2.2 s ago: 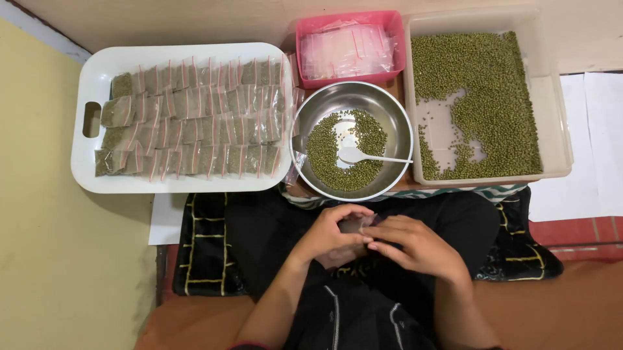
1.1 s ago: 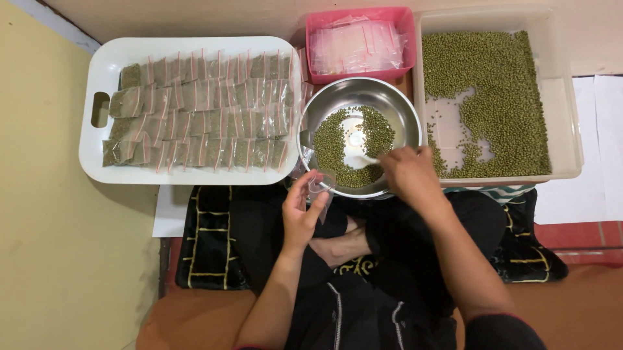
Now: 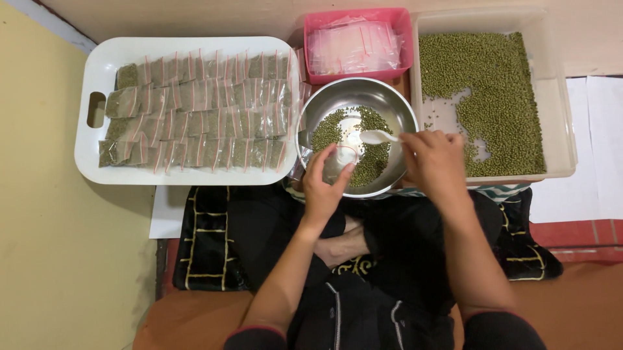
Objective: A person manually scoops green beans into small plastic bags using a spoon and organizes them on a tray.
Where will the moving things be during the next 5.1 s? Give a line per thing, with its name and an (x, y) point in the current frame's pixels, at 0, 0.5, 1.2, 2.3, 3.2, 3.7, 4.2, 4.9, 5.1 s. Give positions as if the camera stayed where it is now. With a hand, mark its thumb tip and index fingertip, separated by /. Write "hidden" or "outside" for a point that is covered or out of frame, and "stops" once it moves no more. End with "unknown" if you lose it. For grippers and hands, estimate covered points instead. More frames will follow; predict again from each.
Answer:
white plastic spoon: (387, 137) (377, 163) (390, 137) (382, 141) (390, 140) (382, 147) (384, 157) (370, 164) (374, 167)
right hand: (405, 146)/(398, 138) (390, 171)/(386, 165) (410, 146)/(402, 140) (403, 149)/(395, 143) (408, 148)/(405, 140) (397, 154)/(393, 148) (401, 163)/(398, 157) (385, 172)/(379, 166) (387, 172)/(383, 167)

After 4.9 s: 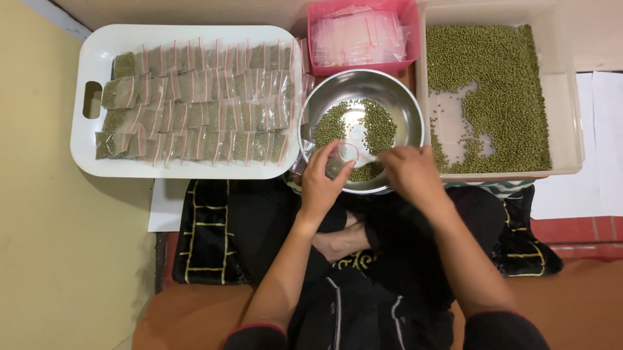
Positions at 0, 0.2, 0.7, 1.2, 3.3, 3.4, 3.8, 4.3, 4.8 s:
white plastic spoon: (373, 159) (377, 162) (376, 147) stops
small clear zip bag: (341, 159) (341, 160) (347, 160) (356, 166) (394, 201) (394, 200) (395, 199) (397, 199) (388, 200)
left hand: (356, 163)/(338, 140) (356, 163)/(337, 140) (359, 167)/(343, 143) (367, 177)/(353, 150) unknown
right hand: (388, 168)/(381, 161) (390, 167)/(386, 162) (401, 152)/(394, 147) (386, 170)/(386, 151) (379, 197)/(379, 183) (380, 196)/(378, 182) (379, 196)/(379, 181) (380, 196)/(380, 182) (372, 199)/(371, 184)

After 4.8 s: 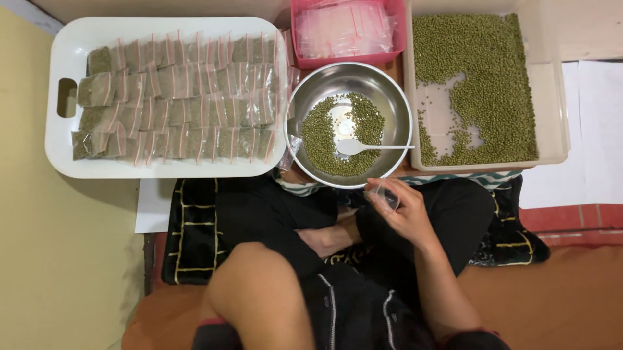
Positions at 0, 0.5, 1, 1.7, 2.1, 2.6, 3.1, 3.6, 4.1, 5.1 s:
small clear zip bag: (385, 198) (392, 196) (394, 199) (389, 200) (365, 203) (366, 185) (365, 193) (354, 194) (361, 199) (341, 200)
left hand: outside (331, 245)/(322, 243) (246, 242)/(231, 225) (262, 216)/(246, 213) (387, 219)/(371, 183) (382, 198)/(368, 171) (379, 205)/(369, 180) (372, 206)/(360, 179) (378, 223)/(358, 177) (353, 211)/(333, 176)
right hand: (368, 197)/(367, 182) (376, 198)/(376, 178) (377, 195)/(378, 181) (373, 199)/(374, 185) (363, 207)/(365, 189) (382, 201)/(385, 176) (368, 205)/(364, 205) (362, 206)/(361, 205) (369, 207)/(369, 206) (386, 154)/(387, 143)

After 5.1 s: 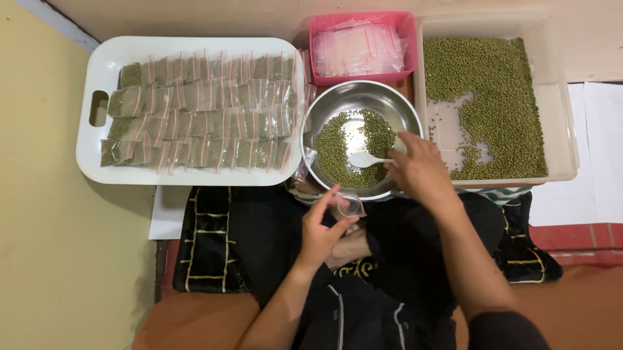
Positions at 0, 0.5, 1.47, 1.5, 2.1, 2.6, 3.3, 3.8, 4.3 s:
white plastic spoon: (376, 160) (377, 141) (394, 147) (390, 149) (368, 163) (398, 148) (367, 167) (389, 149) (376, 152)
small clear zip bag: (348, 208) (326, 206) (356, 161) (356, 162) (332, 156) (348, 162) (334, 157) (344, 166) (336, 156)
left hand: (358, 219)/(339, 184) (342, 216)/(320, 193) (373, 168)/(352, 145) (373, 168)/(353, 145) (346, 162)/(326, 141) (359, 170)/(344, 147) (345, 165)/(327, 142) (353, 173)/(340, 149) (347, 165)/(331, 142)
right hand: (389, 165)/(390, 154) (390, 147)/(391, 146) (414, 157)/(408, 149) (411, 160)/(404, 151) (375, 172)/(371, 165) (419, 160)/(412, 149) (382, 176)/(376, 168) (410, 159)/(404, 148) (392, 159)/(386, 153)

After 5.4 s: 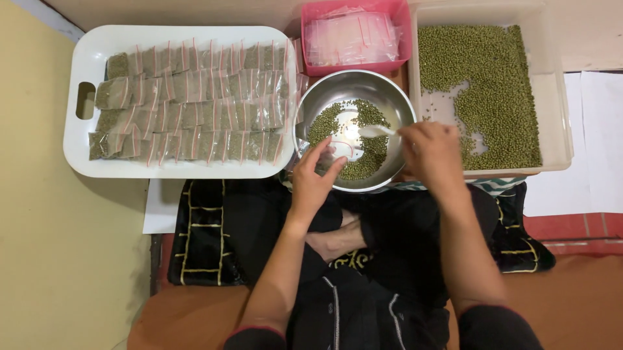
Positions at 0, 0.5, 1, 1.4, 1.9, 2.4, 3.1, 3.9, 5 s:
white plastic spoon: (385, 131) (374, 160) (378, 146) (376, 142) (378, 158) (376, 138) (370, 159) (381, 129) (369, 137)
right hand: (406, 141)/(397, 133) (387, 169)/(384, 161) (403, 151)/(394, 147) (394, 150)/(388, 143) (392, 165)/(390, 159) (402, 145)/(393, 140) (385, 166)/(383, 160) (402, 138)/(393, 131) (394, 143)/(386, 137)

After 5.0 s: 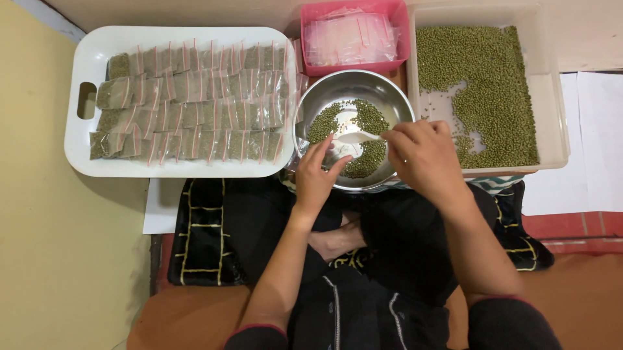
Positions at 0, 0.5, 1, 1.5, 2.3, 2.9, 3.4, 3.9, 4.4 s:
white plastic spoon: (368, 136) (360, 152) (380, 140) (381, 123) (359, 140) stops
small clear zip bag: (342, 153) (320, 145) (333, 148) (339, 150) (351, 183) (357, 230) (351, 227) (344, 225) (345, 223)
left hand: (352, 160)/(332, 136) (335, 149)/(317, 138) (346, 155)/(326, 135) (352, 156)/(333, 147) (371, 201)/(354, 169) (346, 230)/(348, 220) (330, 233)/(335, 222) (320, 222)/(324, 215) (342, 229)/(339, 218)
right hand: (393, 142)/(384, 136) (375, 157)/(372, 151) (400, 147)/(395, 139) (404, 132)/(397, 124) (370, 185)/(368, 183) (372, 224)/(369, 222) (368, 226)/(362, 223) (365, 226)/(358, 218) (350, 231)/(346, 220)

